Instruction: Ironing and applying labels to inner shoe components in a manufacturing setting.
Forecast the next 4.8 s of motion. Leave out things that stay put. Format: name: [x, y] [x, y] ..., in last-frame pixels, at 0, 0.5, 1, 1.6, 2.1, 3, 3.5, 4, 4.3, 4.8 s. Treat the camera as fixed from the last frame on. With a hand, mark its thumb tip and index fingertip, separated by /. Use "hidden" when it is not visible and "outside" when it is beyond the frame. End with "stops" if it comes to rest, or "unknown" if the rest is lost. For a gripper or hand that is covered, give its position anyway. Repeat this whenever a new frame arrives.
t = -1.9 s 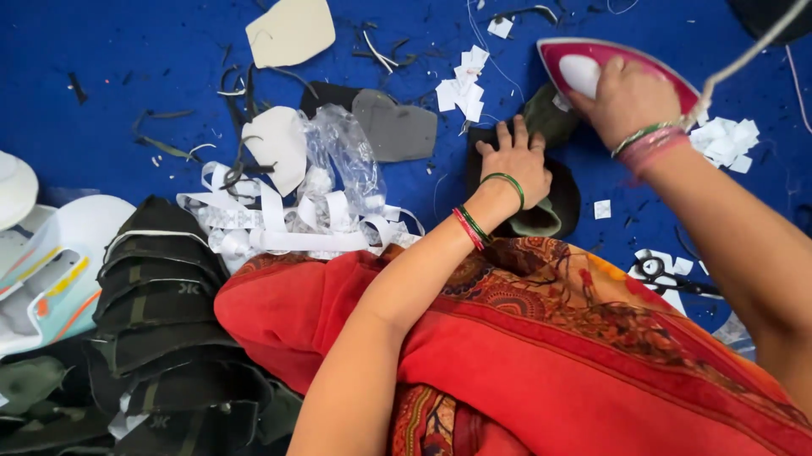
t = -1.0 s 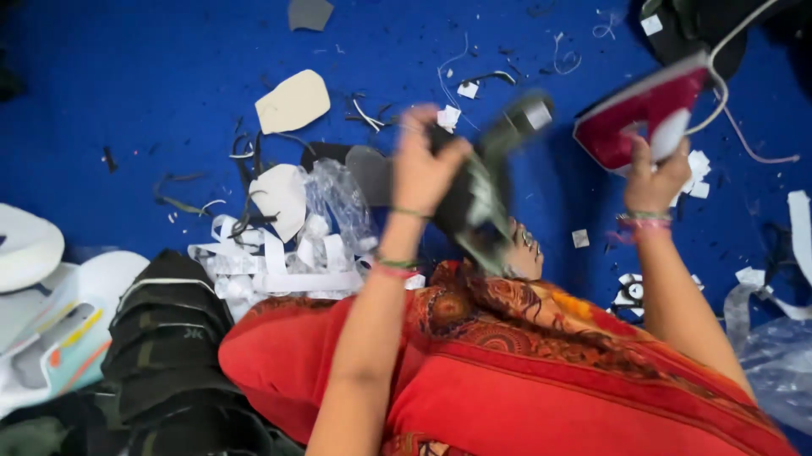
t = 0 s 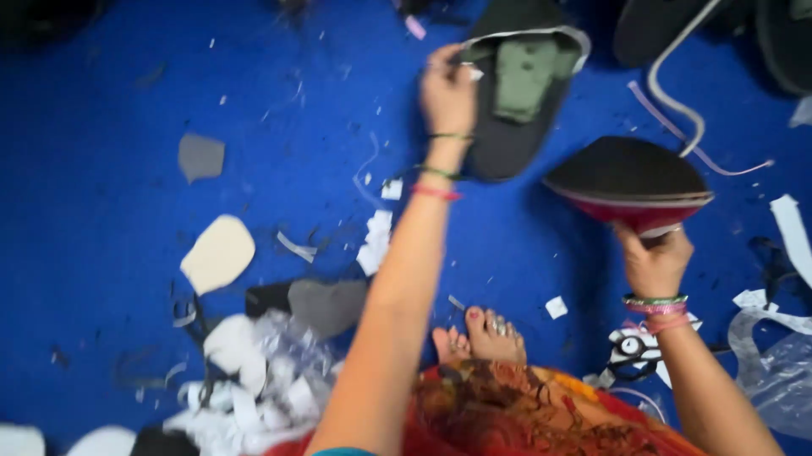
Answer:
red and white electric iron: [631, 187] [599, 192] stops
black and olive shoe upper: [520, 82] [390, 266] [416, 282] [417, 296] [459, 273] [454, 265] [480, 291] [473, 303] [477, 309] [484, 306]
small white label: [473, 73] [306, 285] [271, 401] [346, 373] [354, 268] [656, 343] hidden hidden hidden hidden
small white label: hidden hidden hidden hidden hidden hidden hidden [373, 231] [481, 241] [485, 230]
left hand: [467, 68]/[460, 50] [300, 282]/[284, 260] [247, 418]/[260, 380] [337, 378]/[339, 362] [350, 265]/[343, 261] [443, 284]/[426, 267] [469, 234]/[455, 219] [368, 231]/[361, 231] [478, 233]/[483, 228] [466, 237]/[473, 219]
right hand: [619, 222]/[636, 216] [486, 291]/[460, 277] [435, 304]/[411, 268] [446, 284]/[414, 267] [485, 262]/[468, 257] [639, 338]/[653, 329] [487, 306]/[483, 290] [473, 319]/[453, 292] [485, 293]/[492, 258] [483, 290]/[487, 234]

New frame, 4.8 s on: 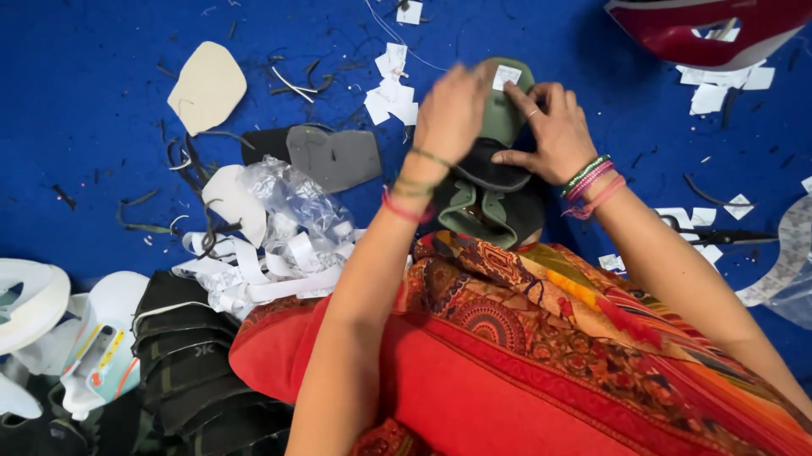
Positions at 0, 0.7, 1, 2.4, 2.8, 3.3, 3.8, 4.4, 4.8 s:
red and white electric iron: [708, 30] [683, 6] [576, 54] [555, 48] [527, 59] outside outside outside outside
black and olive shoe upper: [492, 177] [500, 171] [498, 159] [497, 143] [491, 147] outside hidden hidden hidden
black and olive shoe upper: hidden hidden hidden hidden hidden hidden hidden outside [27, 113]
left hand: [482, 90]/[492, 65] [478, 118]/[499, 78] [496, 109]/[497, 95] [539, 173]/[536, 135] [531, 172]/[527, 129] outside unknown
right hand: [494, 159]/[508, 85] [695, 10]/outside [526, 83]/[579, 48] [526, 60]/[582, 20] [501, 67]/[554, 29] outside [662, 41]/[680, 35] [675, 28]/[706, 23] [645, 32]/[682, 9]

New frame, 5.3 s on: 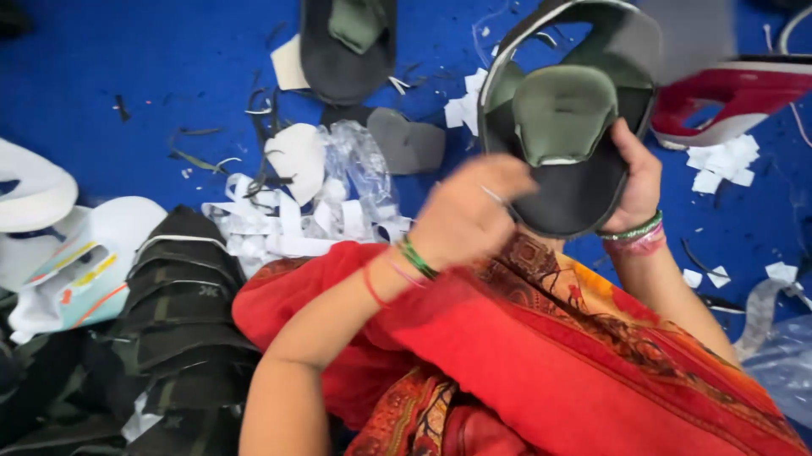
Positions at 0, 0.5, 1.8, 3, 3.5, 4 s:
red and white electric iron: [726, 99] [726, 99] [726, 99] [726, 99] [626, 129] [605, 136]
black and olive shoe upper: [567, 127] [602, 194] [532, 191] [530, 200] [525, 196] [519, 194]
gray fabric patch: [691, 38] [550, 180] stops
left hand: [498, 208]/[526, 184] [584, 181]/[576, 164] [562, 119]/[565, 118] [525, 154]/[561, 122] [555, 160]/[558, 150] [570, 224]/[571, 189]
right hand: [622, 121]/[575, 109] [674, 186]/[678, 155] [541, 184]/[582, 130] [668, 162]/[720, 159] [583, 149]/[627, 135] [569, 145]/[615, 125]

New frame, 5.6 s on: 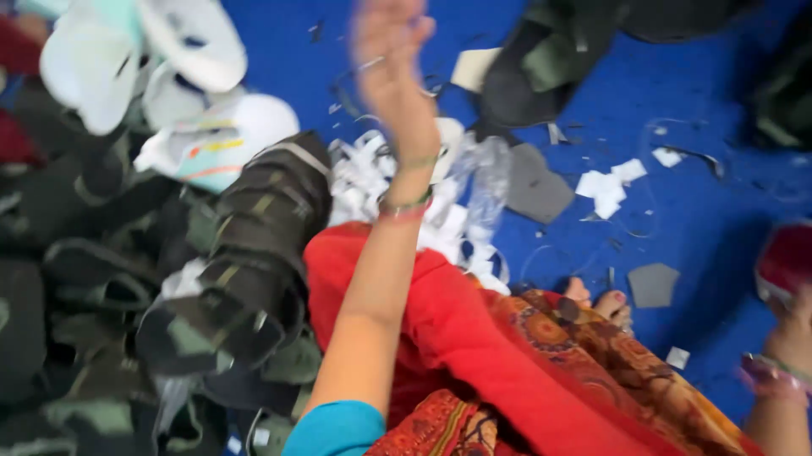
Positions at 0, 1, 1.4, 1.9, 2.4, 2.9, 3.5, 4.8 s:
black and olive shoe upper: [548, 61] [588, 312] [669, 268] [660, 254] [712, 210] [654, 250] [738, 255] outside
left hand: [396, 54]/[385, 19] [628, 297]/[610, 299] [704, 197]/[692, 180] [648, 171]/[620, 181] [731, 205]/[775, 177] [635, 164]/[626, 103] [605, 130]/[619, 112] [744, 299]/[775, 314]

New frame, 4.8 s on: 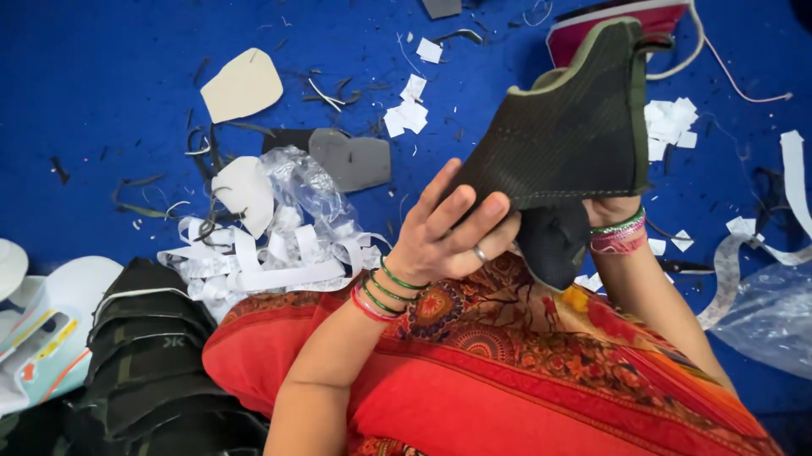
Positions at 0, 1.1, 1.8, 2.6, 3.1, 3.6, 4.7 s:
red and white electric iron: [615, 28] [615, 28] [615, 28] [615, 28] [641, 76] [582, 155] [570, 125]
black and olive shoe upper: [565, 146] [475, 183] [480, 211] [491, 209] [488, 209] [494, 212] [495, 197]
small white label: hidden [404, 103] [506, 160] [529, 146] [527, 149] hidden [534, 143]
left hand: [497, 214]/[520, 215] [399, 105]/[388, 99] [499, 148]/[503, 144] [494, 174]/[518, 151] [492, 171]/[519, 149] [538, 192]/[532, 184] [533, 219]/[529, 196]
right hand: [621, 125]/[630, 67] [472, 209]/[461, 173] [492, 201]/[526, 153] [518, 186]/[534, 149] [603, 114]/[638, 93] [548, 165]/[588, 139] [541, 126]/[582, 88]

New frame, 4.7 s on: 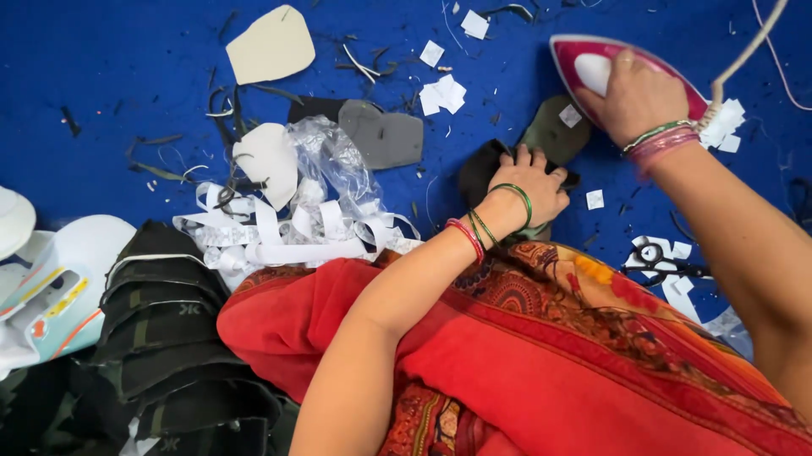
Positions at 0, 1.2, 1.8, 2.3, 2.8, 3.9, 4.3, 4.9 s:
red and white electric iron: [622, 84] [721, 53] [694, 29] [694, 29] [694, 29] [694, 29] [694, 29] [702, 43]
black and olive shoe upper: hidden outside [523, 94] [561, 157] [507, 152] [524, 155] [520, 158] [527, 159]
small white label: [431, 53] [431, 53] [431, 53] [431, 53] [412, 50] [546, 93] stops
left hand: [562, 194]/[559, 171] outside [519, 194]/[523, 172] [551, 133]/[529, 121] [405, 43]/[403, 20] [538, 91]/[533, 92] [490, 96]/[517, 60] [510, 124]/[543, 92]
right hand: [580, 96]/[628, 57] [684, 94]/[715, 86] [564, 111]/[540, 106] [628, 126]/[635, 102] [502, 174]/[485, 140] [510, 173]/[553, 103] [509, 174]/[549, 104] [666, 79]/[684, 66]

